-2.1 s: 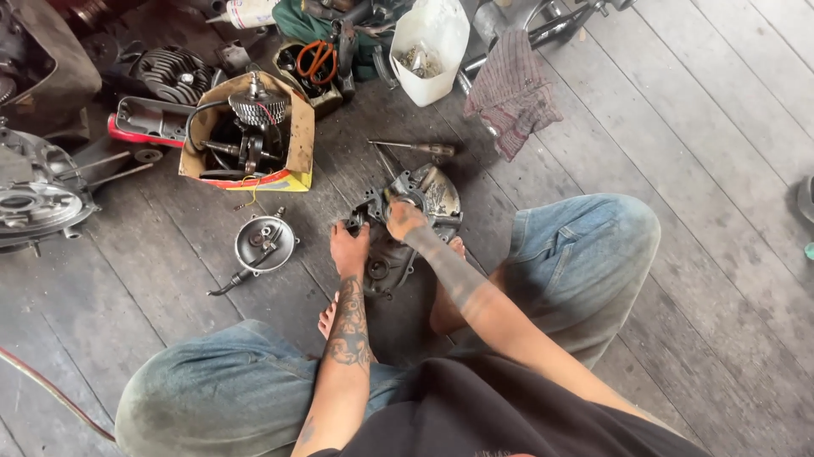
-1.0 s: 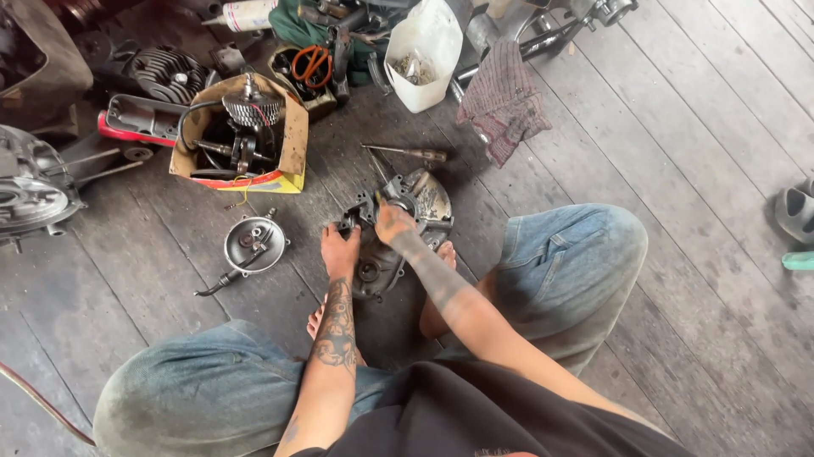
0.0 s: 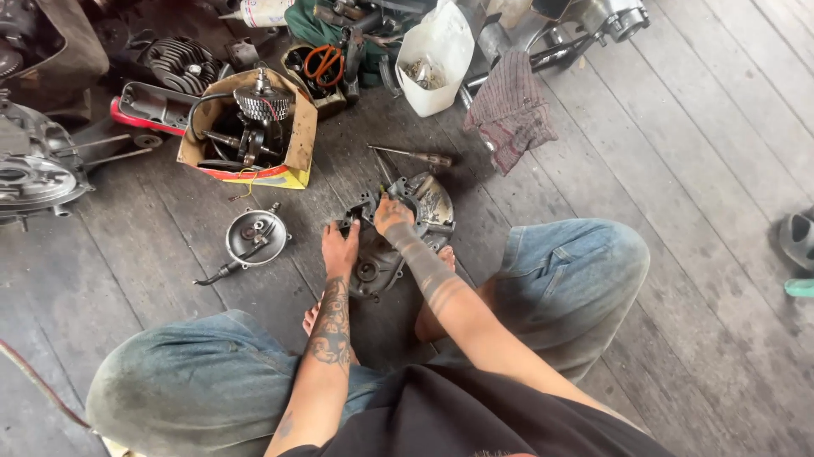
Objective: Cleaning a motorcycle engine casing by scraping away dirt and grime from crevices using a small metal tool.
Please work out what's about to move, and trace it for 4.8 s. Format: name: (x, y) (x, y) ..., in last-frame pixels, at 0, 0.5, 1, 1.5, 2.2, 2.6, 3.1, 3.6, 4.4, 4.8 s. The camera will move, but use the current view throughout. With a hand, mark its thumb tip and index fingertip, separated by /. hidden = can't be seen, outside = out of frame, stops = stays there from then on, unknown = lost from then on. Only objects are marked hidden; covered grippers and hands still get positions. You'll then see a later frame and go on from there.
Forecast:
small yellow-handled cleaning brush: (382, 193) (381, 197) (384, 212) (388, 227) (384, 199) (376, 196) (394, 222) (397, 236) (394, 205) (393, 202)
right hand: (381, 214)/(388, 199) (381, 219)/(387, 200) (381, 231)/(388, 216) (383, 243)/(394, 223) (387, 213)/(391, 205) (381, 210)/(378, 201) (400, 228)/(398, 217) (400, 233)/(412, 232) (403, 218)/(398, 211) (398, 213)/(398, 206)

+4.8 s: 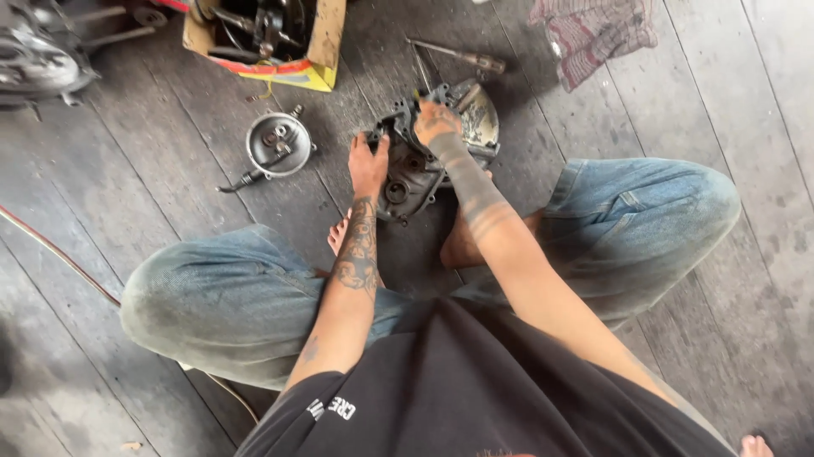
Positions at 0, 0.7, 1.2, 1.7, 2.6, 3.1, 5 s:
small yellow-handled cleaning brush: (418, 102) (426, 107) (432, 109) (422, 115) (420, 126) (411, 103) (420, 127)
left hand: (385, 128)/(359, 129) (388, 133)/(361, 130) (388, 136)/(361, 134) (391, 137)/(365, 133) (387, 137)/(360, 133) (387, 141)/(362, 135) (391, 144)/(369, 135)
right hand: (423, 117)/(424, 107) (433, 135)/(431, 110) (433, 131)/(443, 119) (423, 130)/(433, 136) (433, 133)/(430, 132) (419, 127)/(415, 110) (416, 163)/(426, 128)

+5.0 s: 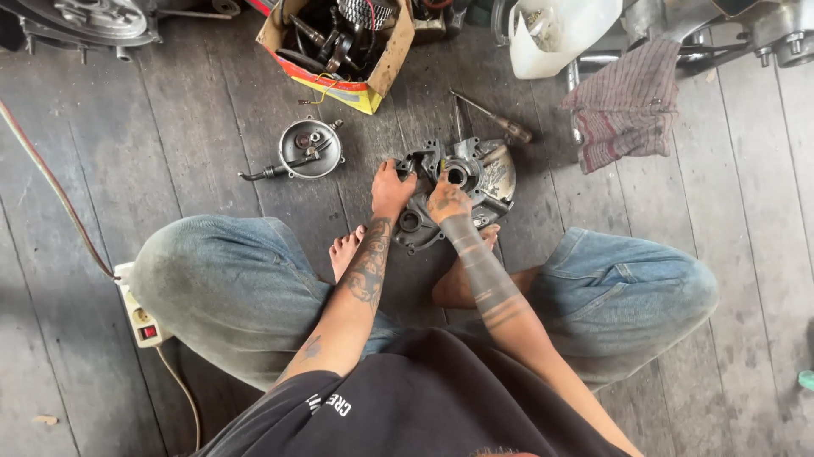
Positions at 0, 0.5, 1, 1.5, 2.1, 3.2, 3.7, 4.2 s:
small yellow-handled cleaning brush: (443, 166) (449, 165) (447, 171) (449, 179) (452, 158) (449, 185) (454, 184) (470, 183)
right hand: (432, 197)/(447, 169) (436, 193)/(453, 171) (437, 192)/(450, 175) (435, 198)/(447, 183) (439, 181)/(457, 168) (450, 202)/(454, 181) (486, 197)/(482, 199) (488, 193)/(476, 181)

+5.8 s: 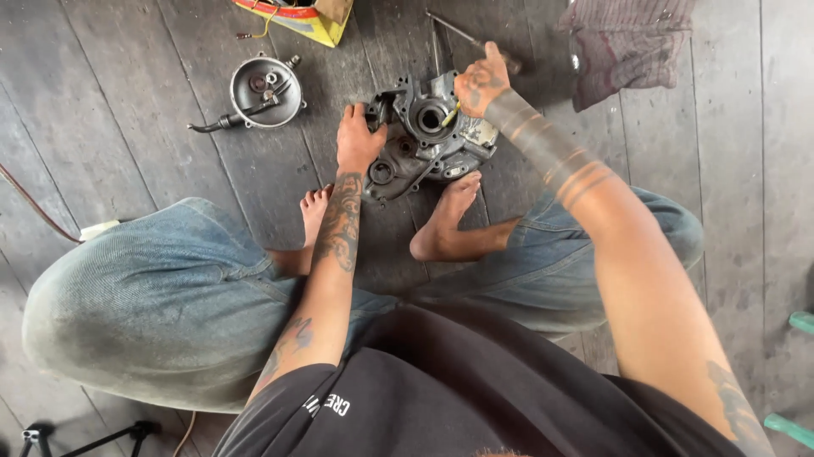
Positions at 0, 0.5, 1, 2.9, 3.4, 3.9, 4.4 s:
small yellow-handled cleaning brush: (450, 116) (441, 82) (457, 84) (459, 105) (442, 89) (446, 97) (451, 95)
left hand: (382, 127)/(365, 109) (379, 133)/(360, 100) (386, 136)/(362, 95) (395, 143)/(376, 103) stops
right hand: (489, 52)/(486, 66) (457, 44)/(467, 55) (463, 83)/(468, 86) (474, 113)/(470, 104) (458, 96)/(462, 107) (455, 109)/(458, 115) (458, 103)/(458, 117)

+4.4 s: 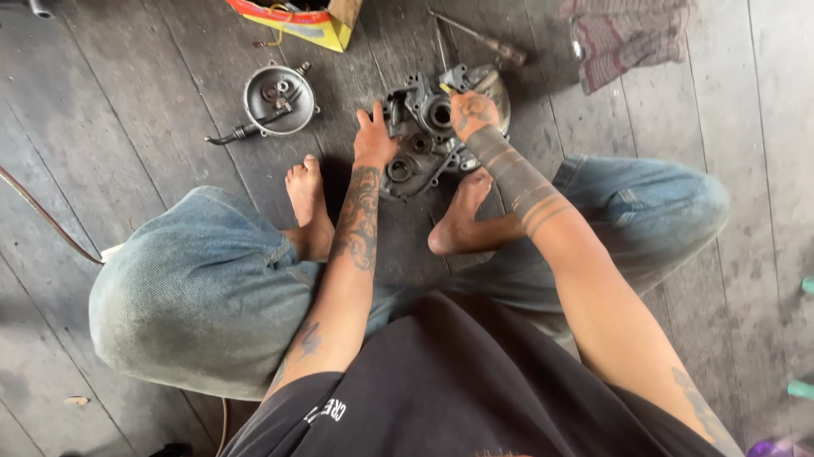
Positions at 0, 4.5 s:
right hand: (455, 97)/(456, 111) (457, 110)/(446, 89)

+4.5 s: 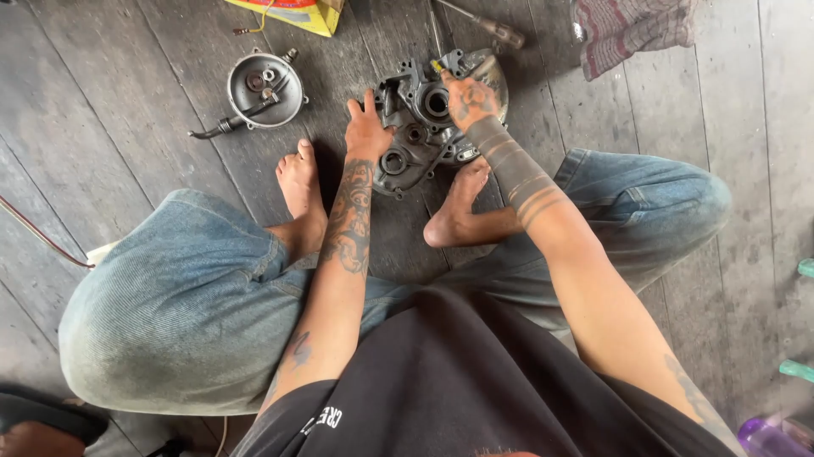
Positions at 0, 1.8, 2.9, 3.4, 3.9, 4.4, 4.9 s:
small yellow-handled cleaning brush: (439, 69) (447, 68) (437, 59) (443, 74) (471, 29) (461, 97) (486, 58)
right hand: (455, 94)/(443, 72) (446, 90)/(455, 85) (445, 66)/(445, 87) (448, 85)/(449, 86) (484, 41)/(477, 37) (476, 108)/(473, 97) (500, 70)/(496, 52)

